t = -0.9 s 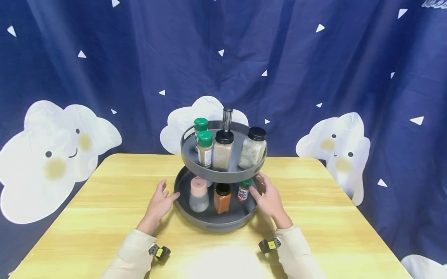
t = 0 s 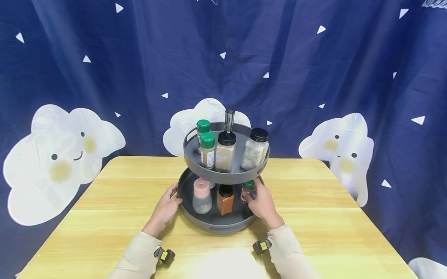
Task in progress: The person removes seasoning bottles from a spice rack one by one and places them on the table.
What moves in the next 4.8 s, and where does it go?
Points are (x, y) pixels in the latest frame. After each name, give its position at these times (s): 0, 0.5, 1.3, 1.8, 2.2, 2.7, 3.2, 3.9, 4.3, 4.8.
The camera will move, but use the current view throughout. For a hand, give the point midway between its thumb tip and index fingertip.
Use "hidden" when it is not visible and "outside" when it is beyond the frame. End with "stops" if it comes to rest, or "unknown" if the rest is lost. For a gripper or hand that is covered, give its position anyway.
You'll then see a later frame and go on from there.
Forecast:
small green-capped spice bottle with red and white label: (247, 191) (248, 191) (250, 190) (255, 187) (260, 183) (266, 179) (273, 179) (281, 182) (285, 185) (285, 188)
right hand: (245, 185) (245, 185) (250, 182) (256, 178) (261, 177) (267, 174) (274, 173) (283, 177) (286, 180) (287, 183)

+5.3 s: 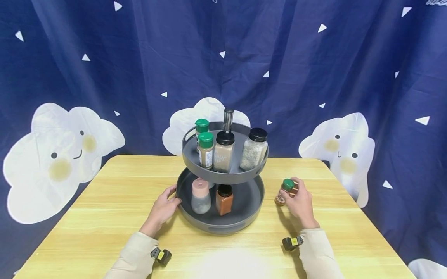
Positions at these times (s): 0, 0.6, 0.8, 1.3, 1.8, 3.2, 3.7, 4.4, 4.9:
right hand: (286, 186) (285, 187) (285, 187) (284, 187) (285, 186) (268, 179) (250, 183) (235, 192) (227, 194)

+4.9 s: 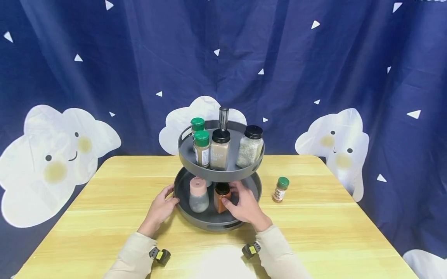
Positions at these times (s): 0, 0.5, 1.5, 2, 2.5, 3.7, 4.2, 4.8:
black-lidded square jar of orange-red powder: (222, 198) (223, 198) (222, 198) (223, 198) (224, 197) (230, 195) (236, 193) (240, 191)
right hand: (224, 192) (220, 189) (220, 190) (220, 191) (221, 191) (227, 185) (232, 183) (236, 183)

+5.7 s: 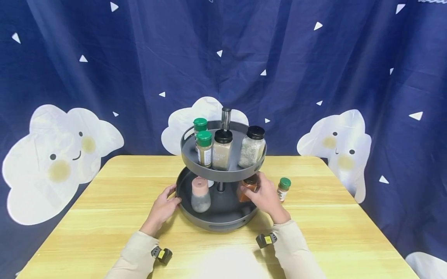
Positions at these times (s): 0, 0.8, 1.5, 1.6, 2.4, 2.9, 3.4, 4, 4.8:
black-lidded square jar of orange-red powder: (248, 189) (256, 186) (263, 182) (264, 183) (271, 183) (276, 187) (277, 190) (275, 194) (273, 199)
right hand: (245, 182) (254, 178) (263, 176) (264, 176) (271, 177) (276, 181) (276, 184) (275, 188) (273, 193)

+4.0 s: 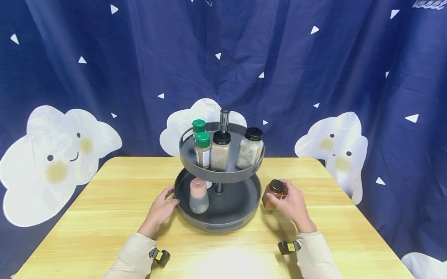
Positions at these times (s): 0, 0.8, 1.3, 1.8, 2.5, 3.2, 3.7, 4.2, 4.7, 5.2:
right hand: (273, 189) (270, 194) (270, 195) (270, 194) (270, 193) (276, 181) (275, 169) (275, 158) (273, 147) (261, 145)

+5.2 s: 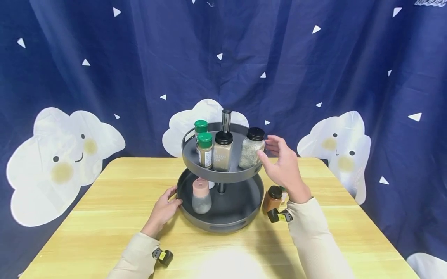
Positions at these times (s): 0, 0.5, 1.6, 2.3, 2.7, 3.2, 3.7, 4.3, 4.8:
large black-lidded jar of pale greenish seasoning: (251, 149) (252, 149) (252, 149) (252, 148) (252, 148) (255, 143) (260, 137) (275, 133) (286, 137)
right hand: (263, 144) (254, 144) (253, 145) (253, 145) (253, 144) (256, 139) (261, 131) (279, 126) (289, 131)

